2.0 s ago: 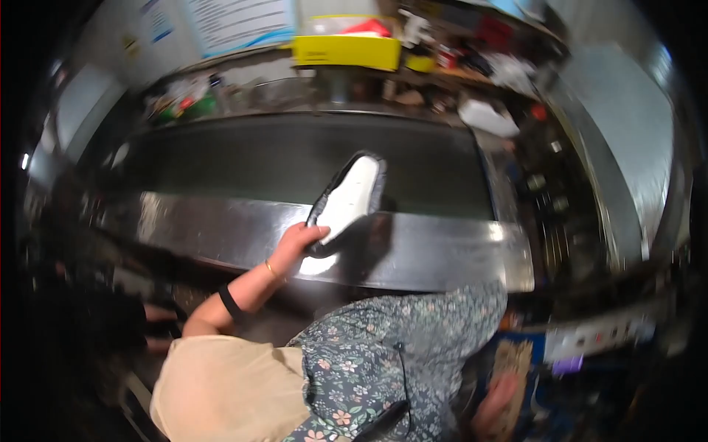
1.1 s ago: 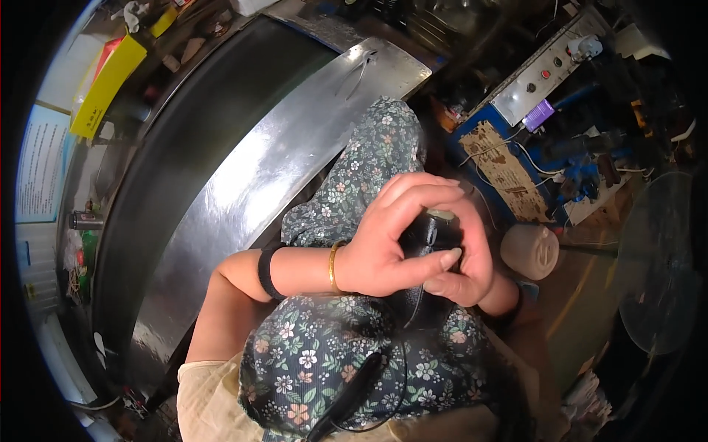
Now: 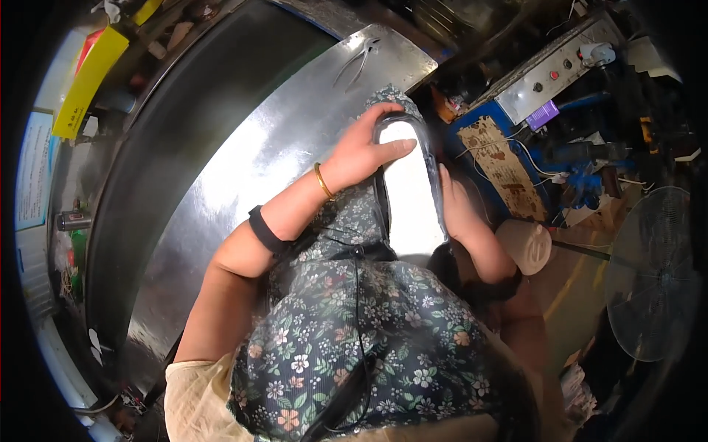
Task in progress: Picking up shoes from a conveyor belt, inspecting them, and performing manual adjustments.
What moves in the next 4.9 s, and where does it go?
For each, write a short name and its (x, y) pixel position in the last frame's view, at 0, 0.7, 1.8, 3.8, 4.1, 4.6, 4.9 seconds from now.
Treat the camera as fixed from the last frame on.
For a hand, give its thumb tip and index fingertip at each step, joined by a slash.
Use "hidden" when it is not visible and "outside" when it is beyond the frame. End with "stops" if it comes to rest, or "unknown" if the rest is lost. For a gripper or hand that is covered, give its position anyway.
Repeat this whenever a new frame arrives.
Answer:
black leather shoe with white insole: (410, 188) (412, 202) (367, 196) (436, 48) outside stops
left hand: (410, 145)/(401, 112) (419, 139)/(412, 108) (373, 102)/(395, 98) (348, 109)/(334, 86) (345, 111)/(331, 87) (351, 110)/(336, 85) (355, 107)/(339, 82)
right hand: (441, 164)/(422, 174) (432, 204)/(443, 170) (405, 208)/(420, 166) (492, 82)/(476, 72) (371, 21)/(377, 9) (384, 79)/(382, 58) (389, 81)/(385, 62)

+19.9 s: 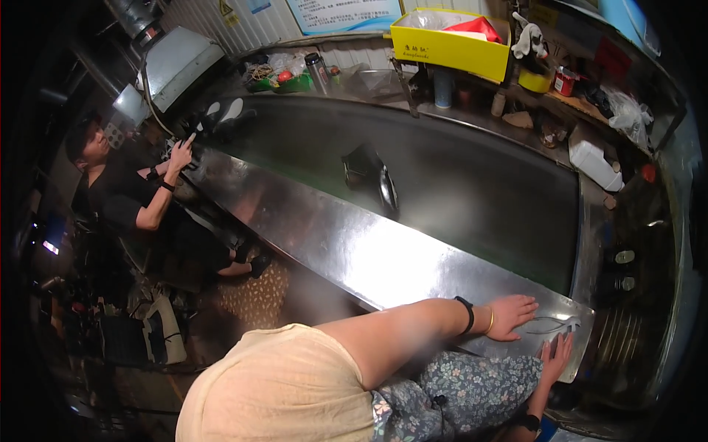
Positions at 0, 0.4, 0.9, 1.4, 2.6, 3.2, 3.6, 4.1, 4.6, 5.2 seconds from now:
black leather shoe with white insole: (372, 180) (372, 180) (372, 180) (372, 180) (473, 271) outside outside outside outside outside
right hand: (549, 345)/(562, 334) (547, 348)/(560, 337) (550, 345)/(563, 333) (505, 401)/(521, 396) (525, 397)/(534, 384) (505, 423)/(543, 410) (497, 425)/(531, 417) (503, 435)/(528, 426) (493, 424)/(525, 426) (478, 422)/(489, 412)

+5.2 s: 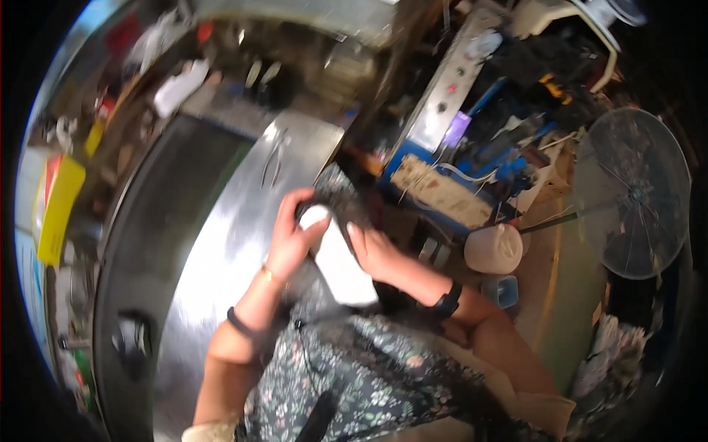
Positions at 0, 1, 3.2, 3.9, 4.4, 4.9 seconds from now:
black leather shoe with white insole: (337, 252) (329, 239) (333, 100) hidden hidden hidden
black leather shoe with white insole: (132, 340) (132, 340) (132, 340) (126, 277) (182, 269) (322, 255)
left hand: (322, 223)/(311, 195) (303, 243)/(291, 232) (225, 287)/(228, 286) (143, 291)/(131, 304) (195, 305)/(213, 278) (323, 198)/(326, 179)
right hand: (350, 236)/(346, 224) (336, 231)/(339, 220) (339, 100)/(351, 90) (331, 227)/(317, 224) (319, 196)/(308, 169) (350, 206)/(346, 174)

